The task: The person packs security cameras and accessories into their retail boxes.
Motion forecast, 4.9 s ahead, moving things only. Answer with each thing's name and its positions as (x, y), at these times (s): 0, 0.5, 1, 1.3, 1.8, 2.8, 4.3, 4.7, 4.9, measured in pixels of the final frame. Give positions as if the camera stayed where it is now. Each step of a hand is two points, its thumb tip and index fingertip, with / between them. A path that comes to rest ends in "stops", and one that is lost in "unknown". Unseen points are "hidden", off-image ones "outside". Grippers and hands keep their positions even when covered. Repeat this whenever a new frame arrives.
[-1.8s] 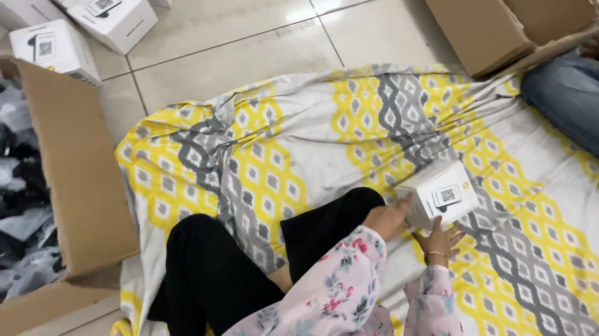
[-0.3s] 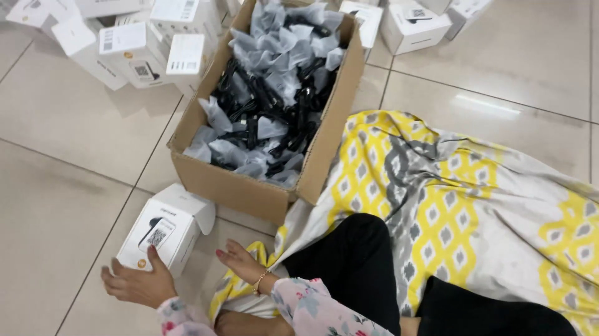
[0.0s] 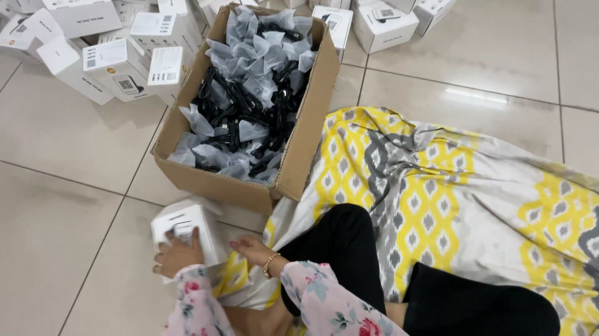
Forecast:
white retail box: (187, 237) (208, 258) (478, 235) (470, 222) (459, 226) (464, 232) (448, 211) stops
left hand: (190, 227)/(161, 235) (206, 302)/(184, 287) (434, 250)/(419, 224) (413, 235)/(419, 232) (438, 243)/(443, 253) (510, 234)/(485, 198) (256, 132)/(246, 116) (261, 117)/(259, 116) (259, 120)/(261, 120)
right hand: (229, 244)/(237, 245) (256, 263)/(254, 226) (494, 273)/(477, 256) (512, 234)/(498, 227) (484, 293)/(477, 287) (420, 258)/(427, 241) (319, 145)/(318, 135) (295, 116)/(301, 100) (291, 109)/(292, 97)

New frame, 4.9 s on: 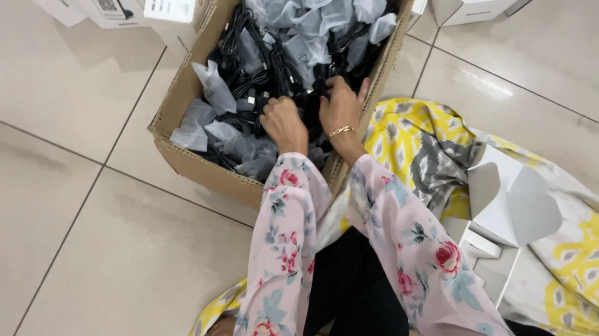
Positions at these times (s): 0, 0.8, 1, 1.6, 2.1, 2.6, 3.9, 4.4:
coiled black USB cable: (329, 82) (460, 255) stops
plastic-wrapped power adapter: hidden (460, 281) (496, 328) (438, 297) (513, 331) (447, 293) (454, 262) (462, 261)
left hand: (283, 106)/(285, 106) (442, 270)/(431, 261) outside (439, 310)/(437, 291) outside/(514, 329) (451, 314)/(454, 283) (445, 257)/(454, 245) (448, 274)/(449, 270)
right hand: (327, 101)/(332, 87) (482, 268)/(470, 255) (502, 292)/(485, 274) (454, 280)/(462, 279) (504, 326)/(494, 309) (462, 297)/(449, 289) (473, 281)/(496, 266) (479, 279)/(499, 267)

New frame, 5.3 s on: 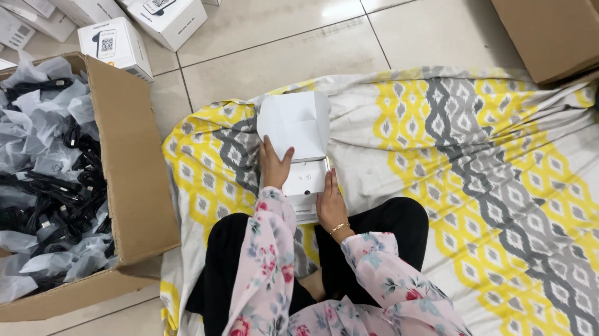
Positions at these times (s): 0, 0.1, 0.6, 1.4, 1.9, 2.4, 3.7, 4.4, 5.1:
white retail box: (301, 173) (302, 170) (304, 188) (301, 197) (296, 186) (494, 172) hidden (558, 221) (558, 221)
white retail box: hidden hidden outside outside outside hidden outside (185, 247) (320, 178)
left hand: (295, 154)/(270, 140) (289, 155)/(266, 139) (293, 209)/(288, 199) (291, 208)/(275, 205) (300, 219)/(270, 203) (451, 206)/(445, 170) outside (192, 276)/(156, 255) (328, 214)/(328, 206)
right hand: (318, 194)/(330, 171) (317, 193)/(334, 170) (323, 193)/(323, 188) (323, 194)/(331, 181) (312, 212)/(326, 187) (470, 216)/(519, 198) outside/(75, 334) (237, 236)/(234, 207) (354, 213)/(342, 212)

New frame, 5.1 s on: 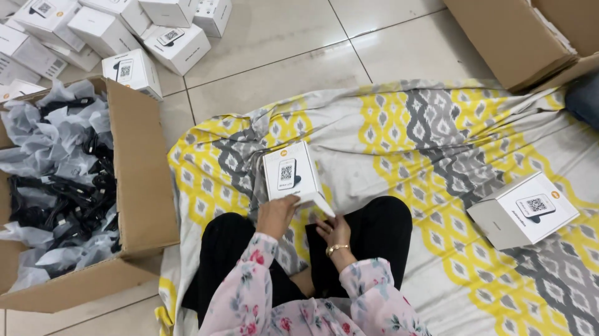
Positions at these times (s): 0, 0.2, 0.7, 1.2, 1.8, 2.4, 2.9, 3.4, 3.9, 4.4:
white retail box: (293, 177) (293, 179) (308, 199) (304, 187) (300, 188) (268, 175) stops
coiled black USB cable: hidden hidden hidden hidden hidden hidden (39, 175) (80, 206) (277, 201) (277, 201)
plastic-wrapped power adapter: hidden hidden hidden hidden hidden hidden (112, 119) (292, 209) (334, 220) (322, 230)
left hand: (296, 207)/(297, 200) (301, 199)/(300, 197) (320, 219)/(316, 216) (305, 211)/(302, 189) (307, 215)/(307, 211) (100, 189)/(80, 182) (81, 171)/(70, 175) (105, 196)/(96, 196) (313, 224)/(310, 205) (308, 247)/(301, 223)
right hand: (332, 215)/(323, 216) (310, 221)/(309, 212) (306, 233)/(310, 219) (307, 239)/(310, 213) (313, 245)/(311, 230) (155, 187)/(148, 178) (122, 123)/(114, 121) (300, 187)/(297, 187) (358, 197)/(340, 197) (315, 239)/(312, 231)

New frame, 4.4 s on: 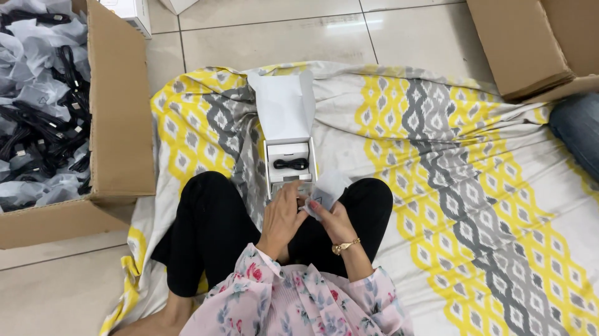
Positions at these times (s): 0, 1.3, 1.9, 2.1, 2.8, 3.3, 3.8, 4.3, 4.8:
plastic-wrapped power adapter: (324, 194) (297, 168) hidden hidden hidden hidden hidden hidden hidden
left hand: (309, 207)/(307, 183) (295, 169)/(291, 154) (295, 153)/(289, 150) (301, 166)/(300, 147) (288, 149)/(274, 132) (279, 175)/(282, 165) (277, 155)/(267, 146) (287, 183)/(275, 177) (289, 187)/(260, 161)
right hand: (314, 203)/(311, 195) (300, 194)/(317, 164) (302, 187)/(318, 162) (303, 186)/(319, 159) (302, 173)/(333, 153) (316, 171)/(313, 169) (317, 152)/(323, 140) (310, 176)/(312, 176) (296, 187)/(320, 163)

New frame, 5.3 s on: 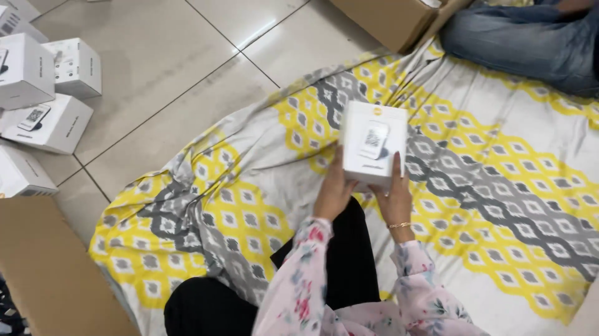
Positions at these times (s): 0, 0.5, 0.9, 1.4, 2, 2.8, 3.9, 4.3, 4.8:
white retail box: (374, 144) (426, 166) (426, 166) (426, 166) (426, 166) (426, 166) hidden hidden hidden
white retail box: hidden hidden outside outside (261, 228) (260, 233) (235, 214) (200, 235) (200, 235)
left hand: (357, 184)/(338, 151) (179, 290)/(174, 281) outside outside (253, 262)/(241, 251) (254, 278)/(260, 268) (254, 236)/(254, 233) outside outside
right hand: (370, 187)/(401, 155) (248, 216)/(251, 202) outside outside (273, 213)/(270, 209) (268, 259)/(263, 247) (268, 265)/(259, 256) outside outside

